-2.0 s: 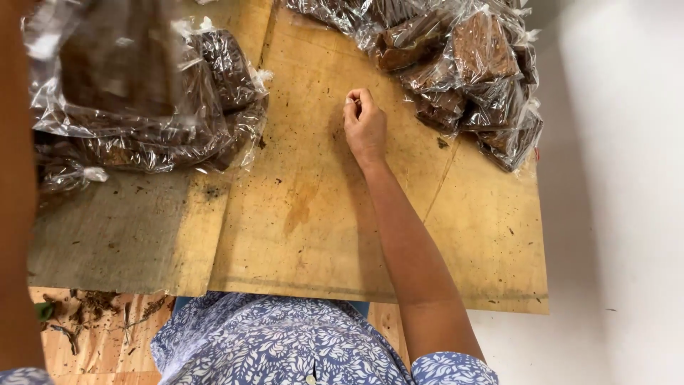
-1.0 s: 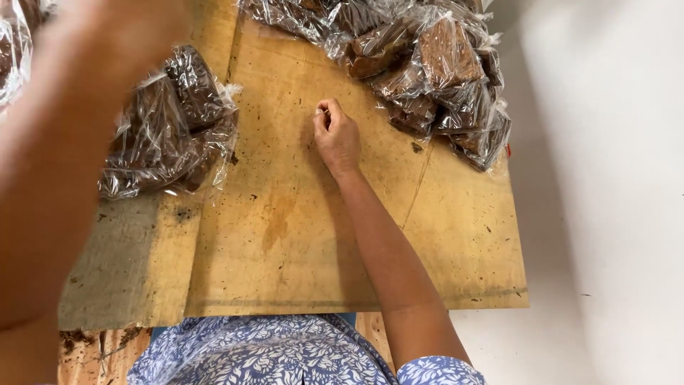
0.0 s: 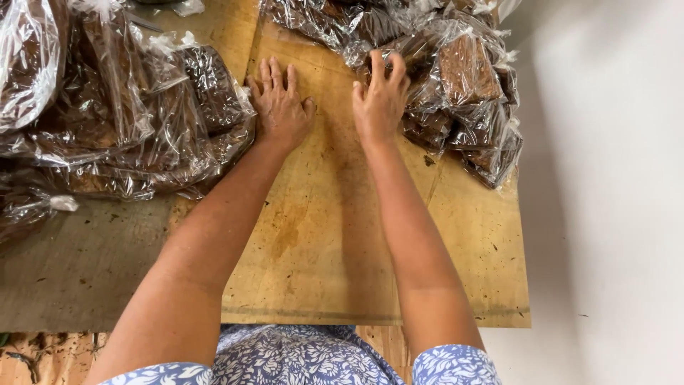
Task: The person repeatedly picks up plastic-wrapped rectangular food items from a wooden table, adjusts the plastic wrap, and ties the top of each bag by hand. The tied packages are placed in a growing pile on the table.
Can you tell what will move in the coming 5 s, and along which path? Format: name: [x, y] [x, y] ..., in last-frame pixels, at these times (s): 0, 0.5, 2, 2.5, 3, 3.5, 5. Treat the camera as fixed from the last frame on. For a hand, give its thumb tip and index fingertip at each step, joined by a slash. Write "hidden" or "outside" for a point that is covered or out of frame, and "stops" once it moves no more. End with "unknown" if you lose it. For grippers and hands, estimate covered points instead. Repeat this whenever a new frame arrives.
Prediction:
plastic-bagged dark brown block: [398, 56] [399, 59] [335, 159] [353, 150] [401, 116] [398, 111] [403, 107]
left hand: [310, 96]/[290, 62] [311, 98]/[291, 63] [332, 64]/[342, 72] [351, 56]/[345, 43] [351, 82]/[339, 88] [366, 67]/[382, 63] [364, 94]/[348, 74]
right hand: [358, 82]/[371, 56] [363, 95]/[358, 93] [386, 137]/[372, 121] [388, 103]/[383, 107] [453, 93]/[446, 92] [446, 110]/[439, 98] [447, 101]/[445, 93]

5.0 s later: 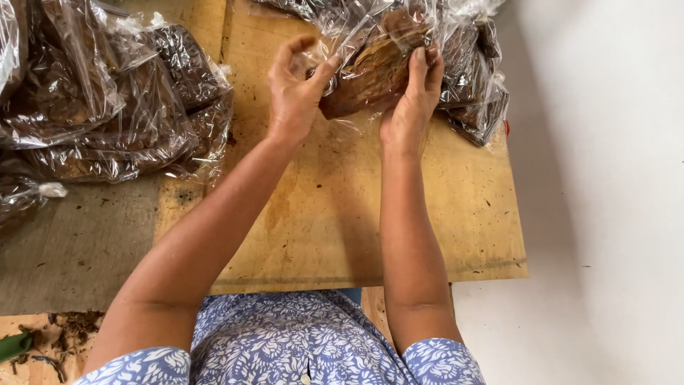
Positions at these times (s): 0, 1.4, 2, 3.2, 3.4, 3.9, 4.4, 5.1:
plastic-bagged dark brown block: [374, 66] [348, 52] [376, 49] [357, 56] [351, 67] [348, 120] [327, 158] [289, 124]
left hand: [334, 58]/[316, 39] [300, 41]/[298, 35] [346, 82]/[334, 62] [322, 45]/[319, 25] [328, 65]/[327, 44] [360, 110]/[355, 84] [356, 105]/[363, 123] [276, 79]/[283, 83]
right hand: [418, 55]/[417, 49] [368, 62]/[363, 49] [402, 62]/[400, 54] [369, 65]/[383, 50] [373, 68]/[397, 31] [374, 42]/[368, 45] [379, 20]/[350, 28] [263, 124]/[276, 80]

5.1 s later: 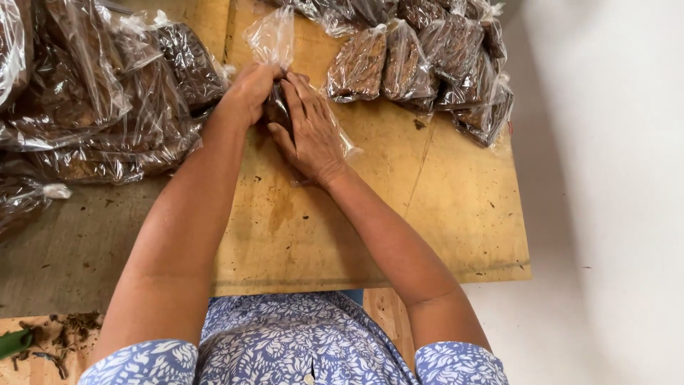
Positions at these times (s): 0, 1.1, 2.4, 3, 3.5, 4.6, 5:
plastic-bagged dark brown block: [294, 123] [298, 130] [311, 154] [308, 186] [288, 174] [291, 117] [468, 154]
left hand: [281, 77]/[288, 82] [294, 75]/[294, 87] [339, 88]/[336, 87] [349, 109]/[344, 128] [342, 113]/[331, 138] [338, 70]/[325, 76] [369, 90]/[377, 92]
right hand: [268, 123]/[282, 79] [266, 126]/[283, 85] [330, 68]/[324, 51] [331, 49]/[323, 69] [369, 26]/[343, 9] [376, 74]/[372, 100] [339, 116]/[330, 143]

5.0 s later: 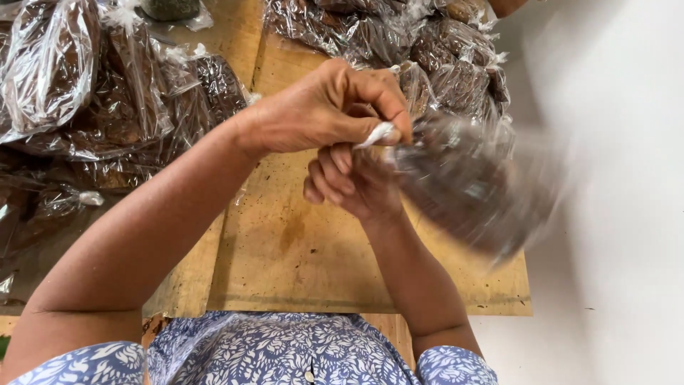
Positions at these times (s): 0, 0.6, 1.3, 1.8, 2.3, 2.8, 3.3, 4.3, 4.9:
plastic-bagged dark brown block: [476, 190] [347, 129] [354, 121] [346, 110] [330, 99] [327, 112] [329, 126] [315, 149] [299, 160]
left hand: [390, 130]/[398, 132] [347, 82]/[346, 78] [353, 39]/[360, 28] [350, 27]/[334, 1] [346, 48]/[330, 16] [340, 47]/[338, 15] [345, 50]/[343, 41] [346, 67]/[359, 66] [326, 72]/[334, 78]
right hand: [360, 149]/[351, 172] [359, 78]/[355, 80] [358, 54]/[361, 40] [356, 42]/[358, 41] [357, 56]/[358, 57] [352, 55]/[351, 35] [353, 56]/[354, 53] [360, 61]/[358, 68] [350, 60]/[345, 57]

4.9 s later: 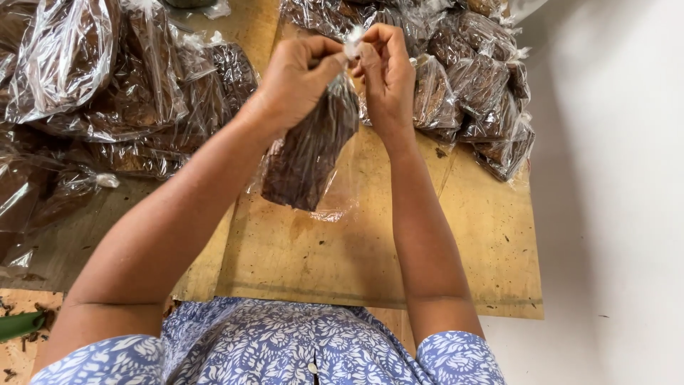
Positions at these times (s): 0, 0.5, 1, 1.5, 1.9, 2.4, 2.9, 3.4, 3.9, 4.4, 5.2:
plastic-bagged dark brown block: [310, 150] [77, 38] [84, 76] [82, 39] stops
plastic-bagged thick brown block: hidden hidden hidden hidden hidden hidden hidden hidden outside [341, 4] [328, 50]
plastic-bagged dark block: hidden [391, 31] [391, 31] [391, 31] [391, 31] [391, 31] [391, 31] [391, 31] [391, 31] [355, 69] [337, 160]
plastic-bagged brown block: [312, 15] [312, 15] [312, 15] [312, 15] [312, 15] [312, 15] [312, 15] [312, 15] [312, 15] [295, 52] [307, 115]
left hand: [341, 60]/[349, 67] outside outside [249, 3]/outside [271, 138]/[281, 105] [284, 129]/[281, 93] [367, 39]/[360, 32] outside [336, 0]/outside [333, 38]/[341, 34] [337, 112]/[333, 112]
right hand: [365, 48]/[361, 45] [325, 116]/[327, 113] [327, 121]/[327, 119] [334, 117]/[329, 113] [335, 118]/[333, 115] [333, 116]/[332, 115] [337, 119]/[334, 114] [337, 117]/[334, 112] [335, 119]/[334, 112] [339, 115]/[339, 109] [396, 105]/[400, 97]

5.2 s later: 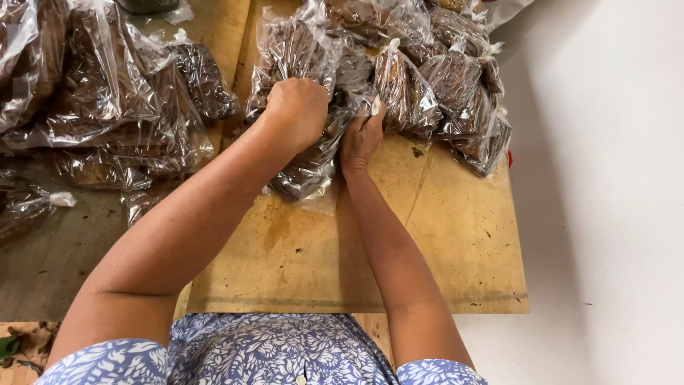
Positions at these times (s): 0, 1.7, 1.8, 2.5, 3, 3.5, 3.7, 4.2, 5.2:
plastic-bagged thick brown block: [294, 56] [247, 70] [247, 70] [257, 64] [303, 37] [360, 129] [356, 130] [333, 131] [311, 118]
right hand: [366, 108]/[370, 99] [356, 105]/[362, 103] [355, 106]/[361, 102] [358, 107]/[361, 108] [374, 90]/[369, 95] [395, 69]/[398, 87] [386, 69]/[392, 62] [359, 80]/[357, 82] [311, 125]/[310, 102]

